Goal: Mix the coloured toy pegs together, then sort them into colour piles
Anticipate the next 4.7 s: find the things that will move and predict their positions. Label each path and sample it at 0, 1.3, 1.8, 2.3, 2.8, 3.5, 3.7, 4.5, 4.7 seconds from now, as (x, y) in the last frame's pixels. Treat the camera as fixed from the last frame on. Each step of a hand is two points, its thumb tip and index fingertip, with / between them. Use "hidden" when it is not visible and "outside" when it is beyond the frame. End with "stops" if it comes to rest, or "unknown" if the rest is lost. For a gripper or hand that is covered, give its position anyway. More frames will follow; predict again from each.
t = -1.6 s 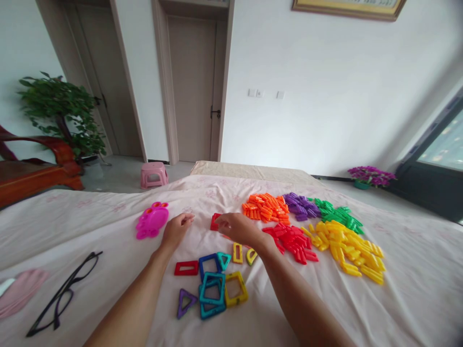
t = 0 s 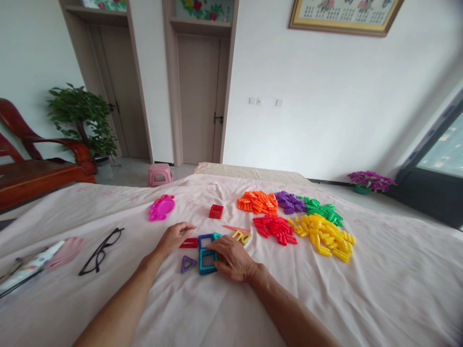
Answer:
teal square magnetic tile: (208, 258) (213, 245) (205, 231) (210, 237) (213, 235) (216, 232) (217, 231) (215, 237) (215, 237)
teal square magnetic tile: (208, 266) (212, 248) (207, 239) (210, 240) (214, 239) (216, 235) (217, 234) (209, 235) (209, 235)
left hand: (192, 230)/(195, 229) (213, 237)/(215, 234) (204, 224)/(207, 225) (210, 229)/(213, 222) (211, 226)/(215, 223) (213, 225)/(214, 217) (216, 228)/(217, 218) (188, 221)/(189, 213) (187, 219)/(186, 210)
right hand: (216, 266)/(205, 250) (213, 259)/(213, 229) (211, 252)/(217, 221) (209, 252)/(214, 222) (214, 248)/(213, 224) (217, 243)/(216, 221) (218, 241)/(218, 220) (224, 200)/(219, 198) (219, 202)/(216, 197)

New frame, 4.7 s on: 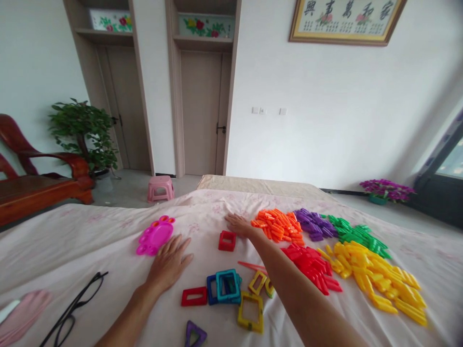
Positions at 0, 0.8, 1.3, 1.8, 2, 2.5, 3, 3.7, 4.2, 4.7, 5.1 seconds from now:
red square magnetic tile stack: (227, 241) (223, 239) (234, 218) (235, 222) stops
teal square magnetic tile: (228, 283) (228, 283) (228, 283) (228, 283) (228, 283) (226, 291) (223, 295) (245, 242) (239, 244) stops
teal square magnetic tile: (229, 289) (229, 289) (229, 289) (229, 289) (229, 289) (229, 289) (229, 289) (229, 289) (229, 289) (215, 312) (222, 251)
left hand: (190, 254)/(189, 239) (188, 249)/(187, 237) (188, 249)/(187, 237) (186, 247)/(187, 238) (186, 248)/(187, 237) (176, 250)/(181, 244) (176, 245)/(181, 241) (177, 244)/(182, 241) (177, 244)/(182, 241) (177, 243)/(183, 241) (195, 241)/(198, 245)
right hand: (229, 226)/(224, 219) (223, 253)/(217, 228) (235, 226)/(231, 209) (235, 232)/(230, 211) (233, 284)/(217, 248) (226, 301)/(217, 279) (236, 280)/(224, 276) (248, 236)/(243, 233) (240, 250)/(238, 239) (217, 331)/(208, 284) (223, 261)/(218, 237)

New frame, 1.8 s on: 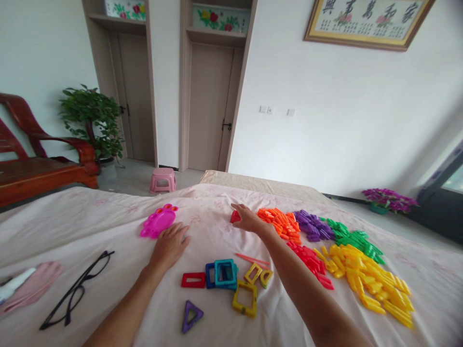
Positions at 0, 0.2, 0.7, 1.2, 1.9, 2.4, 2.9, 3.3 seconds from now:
teal square magnetic tile: (225, 272) (225, 272) (224, 279) (221, 282) (244, 236) (239, 237) stops
teal square magnetic tile: (226, 277) (226, 277) (226, 277) (226, 277) (226, 277) (226, 277) (214, 294) (223, 241)
left hand: (188, 237)/(189, 228) (187, 237)/(188, 228) (178, 238)/(183, 233) (178, 233)/(183, 231) (179, 232)/(184, 230) (179, 232)/(184, 230) (180, 232)/(185, 230) (198, 230)/(199, 235)
right hand: (235, 227)/(231, 206) (231, 272)/(217, 239) (223, 287)/(216, 267) (234, 270)/(222, 266) (248, 231)/(243, 228) (239, 244)/(238, 234) (214, 312)/(207, 271) (223, 252)/(220, 229)

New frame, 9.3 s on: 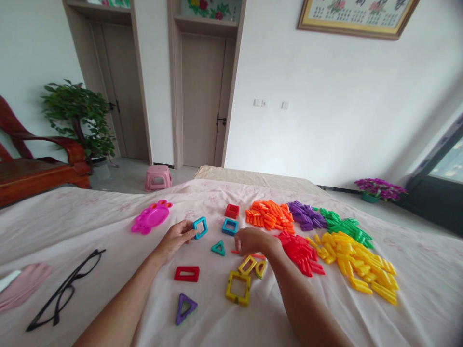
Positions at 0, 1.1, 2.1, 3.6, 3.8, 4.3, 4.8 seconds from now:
teal square magnetic tile: (200, 227) (209, 235) (206, 236) (202, 231) (202, 229) (204, 226) (210, 233)
dark blue square magnetic tile: (230, 226) (210, 236) (211, 235) (231, 221) (230, 227) stops
left hand: (198, 230)/(197, 229) (204, 233)/(202, 234) (204, 235)/(205, 238) (199, 232)/(202, 230) (199, 230)/(203, 228) (203, 233)/(206, 229) (202, 229)/(209, 236)
right hand: (244, 254)/(238, 254) (208, 250)/(204, 225) (205, 250)/(206, 225) (229, 227)/(229, 218) (229, 236)/(228, 220) (202, 247)/(207, 218) (210, 244)/(206, 220)

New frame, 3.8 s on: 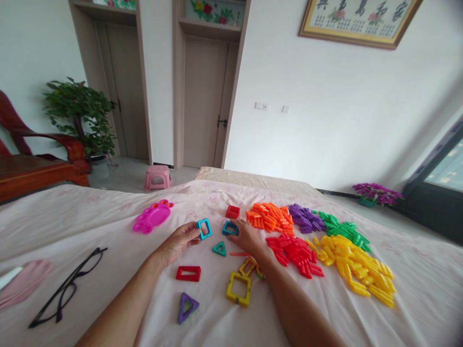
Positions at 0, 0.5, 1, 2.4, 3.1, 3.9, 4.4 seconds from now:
teal square magnetic tile: (204, 229) (206, 226) (211, 233) (231, 226) stops
yellow rectangular magnetic tile: (247, 267) (247, 267) (247, 267) (247, 267) (256, 277) (271, 313) (271, 313)
thin orange stick: (241, 254) (241, 254) (241, 254) (241, 254) (241, 254) (258, 277) (261, 289)
left hand: (201, 230)/(205, 229) (206, 233)/(208, 229) (205, 229)/(211, 236) (195, 223)/(194, 226) (196, 237)/(197, 234) (187, 255)/(188, 255) (185, 257)/(189, 258)
right hand: (230, 237)/(229, 221) (204, 247)/(209, 219) (211, 245)/(208, 220) (230, 227)/(231, 213) (255, 281)/(250, 272) (270, 272)/(266, 277) (268, 282)/(271, 293)

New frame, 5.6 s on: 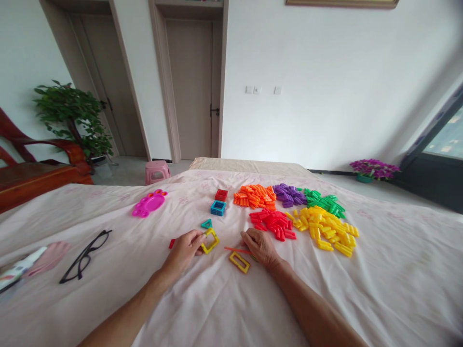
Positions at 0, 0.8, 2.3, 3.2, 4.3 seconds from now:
yellow square magnetic tile: (209, 241) (223, 230) (224, 224) stops
red rectangular magnetic tile: (174, 244) (174, 244) (174, 244) hidden (194, 231)
thin orange stick: (237, 250) (237, 250) (237, 250) (223, 253) (223, 254)
left hand: (207, 236)/(208, 239) (224, 232)/(226, 222) (203, 227)/(205, 223) (200, 245)/(204, 242) (190, 237)/(193, 232)
right hand: (242, 232)/(245, 247) (241, 234)/(248, 248) (241, 231)/(245, 245) (251, 223)/(246, 238) (248, 225)/(245, 239)

